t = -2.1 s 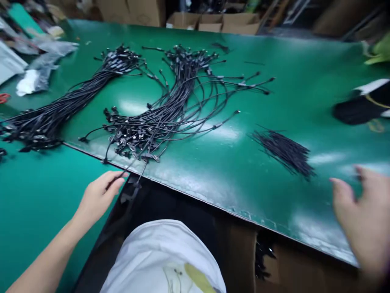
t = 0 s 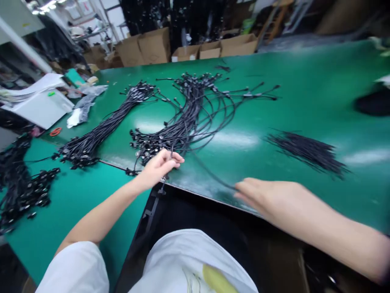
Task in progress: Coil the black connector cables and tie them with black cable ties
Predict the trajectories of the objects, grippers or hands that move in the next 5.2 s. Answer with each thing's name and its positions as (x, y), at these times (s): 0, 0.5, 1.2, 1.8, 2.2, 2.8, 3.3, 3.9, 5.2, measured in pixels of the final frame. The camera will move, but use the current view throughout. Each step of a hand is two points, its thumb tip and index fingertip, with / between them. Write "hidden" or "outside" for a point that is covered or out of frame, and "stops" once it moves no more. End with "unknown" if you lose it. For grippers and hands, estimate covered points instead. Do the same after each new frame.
black connector cable: (206, 169) (215, 181) (207, 208) (216, 198) (212, 187) (218, 192) (224, 206) (212, 193) (224, 210)
left hand: (177, 164)/(169, 166) (193, 191)/(199, 198) (200, 195)/(207, 196) (204, 185)/(206, 200) (202, 182)/(203, 195) (220, 211)/(222, 199) (219, 207)/(220, 222) (217, 198)/(216, 208) (224, 210)/(221, 223)

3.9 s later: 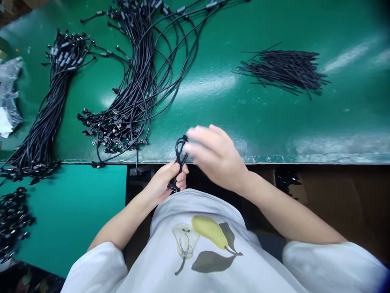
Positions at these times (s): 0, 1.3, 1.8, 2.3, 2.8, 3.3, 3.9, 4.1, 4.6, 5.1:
black connector cable: (179, 161) (194, 173) (204, 174) (178, 147) (181, 148) (179, 176) (179, 155) (178, 148) (186, 147) (185, 149)
black cable tie: hidden hidden hidden (299, 72) (176, 154) hidden hidden hidden hidden (186, 147)
left hand: (184, 165)/(187, 174) (194, 173)/(195, 185) (193, 169)/(192, 181) (177, 148)/(182, 158) (180, 151)/(188, 147) (191, 169)/(189, 173) (177, 165)/(188, 152) (178, 162)/(187, 149) (171, 151)/(186, 145) (177, 163)/(185, 176)
right hand: (193, 158)/(185, 152) (202, 174)/(203, 173) (215, 158)/(216, 155) (319, 63)/(309, 72) (192, 160)/(191, 164) (188, 177)/(187, 172) (184, 158)/(189, 158) (181, 153)/(187, 157) (178, 142)/(185, 149) (187, 150)/(188, 158)

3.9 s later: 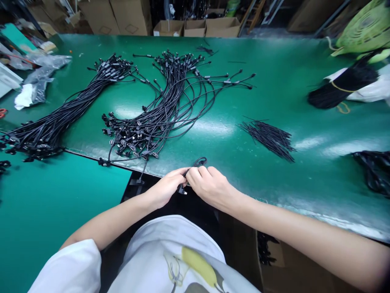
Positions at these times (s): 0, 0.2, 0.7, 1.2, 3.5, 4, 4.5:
black connector cable: (190, 174) (190, 169) (201, 167) (225, 166) hidden hidden hidden
black connector cable: hidden hidden hidden hidden (165, 132) (176, 102) (178, 122)
left hand: (186, 183)/(198, 174) (188, 180)/(198, 171) (186, 169)/(199, 167) (191, 179)/(194, 193) (137, 160)/(138, 154) (100, 179)/(108, 178) (127, 156)/(128, 162)
right hand: (194, 178)/(196, 180) (192, 173)/(195, 178) (194, 163)/(196, 170) (199, 171)/(196, 179) unknown

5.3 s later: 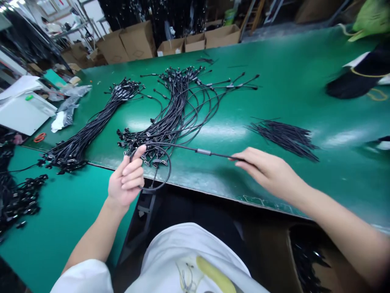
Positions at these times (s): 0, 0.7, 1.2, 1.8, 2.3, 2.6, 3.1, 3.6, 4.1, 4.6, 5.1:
black connector cable: (168, 147) (194, 174) (196, 174) (200, 183) (198, 184) (195, 182) (200, 194) (208, 203) (202, 178) (203, 176) (202, 175)
black cable tie: hidden hidden hidden hidden hidden hidden hidden hidden hidden (288, 148) (196, 176)
left hand: (135, 158)/(147, 151) (180, 164)/(186, 181) (181, 167)/(188, 184) (198, 189)/(194, 204) (194, 189)/(198, 200) (190, 179)/(196, 198) (201, 191)/(198, 202) (213, 205)/(209, 216) (203, 181)/(199, 192) (202, 182)/(199, 192) (201, 181)/(207, 176)
right hand: (235, 166)/(228, 163) (199, 162)/(195, 170) (209, 159)/(207, 171) (219, 161)/(199, 168) (213, 163)/(201, 170) (216, 158)/(206, 170) (203, 197)/(205, 196) (206, 209)/(212, 208) (309, 139)/(303, 141) (299, 148)/(294, 149) (206, 186)/(203, 187)

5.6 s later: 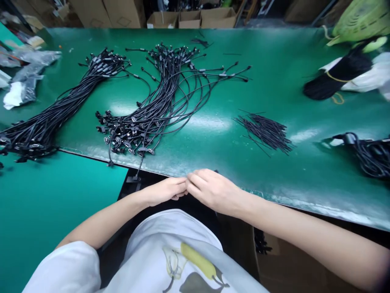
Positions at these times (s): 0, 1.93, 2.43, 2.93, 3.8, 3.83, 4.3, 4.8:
black connector cable: (186, 185) (184, 177) (179, 179) (182, 168) (193, 177) (192, 176) (199, 167) (202, 168)
black cable tie: hidden hidden hidden hidden (189, 178) (190, 177) (203, 168) (207, 170)
right hand: (191, 188)/(192, 189) (184, 164)/(183, 170) (188, 171)/(184, 171) (187, 172)/(183, 174) (196, 179)/(193, 187) (201, 179)/(197, 183) (200, 176)/(209, 159) (203, 173)/(207, 174)

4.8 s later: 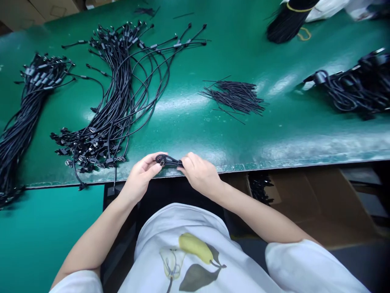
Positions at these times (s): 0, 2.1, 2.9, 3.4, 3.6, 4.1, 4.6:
black connector cable: hidden hidden (57, 53) (120, 106) (205, 72) (160, 158) (117, 134)
left hand: (162, 164)/(164, 155) (112, 134)/(108, 132) outside/(11, 156) (81, 141)/(91, 151) (89, 154)/(92, 158) (141, 175)/(150, 175) (82, 160)/(97, 154)
right hand: (176, 167)/(183, 165) (232, 101)/(225, 99) outside (194, 116)/(178, 117) unknown

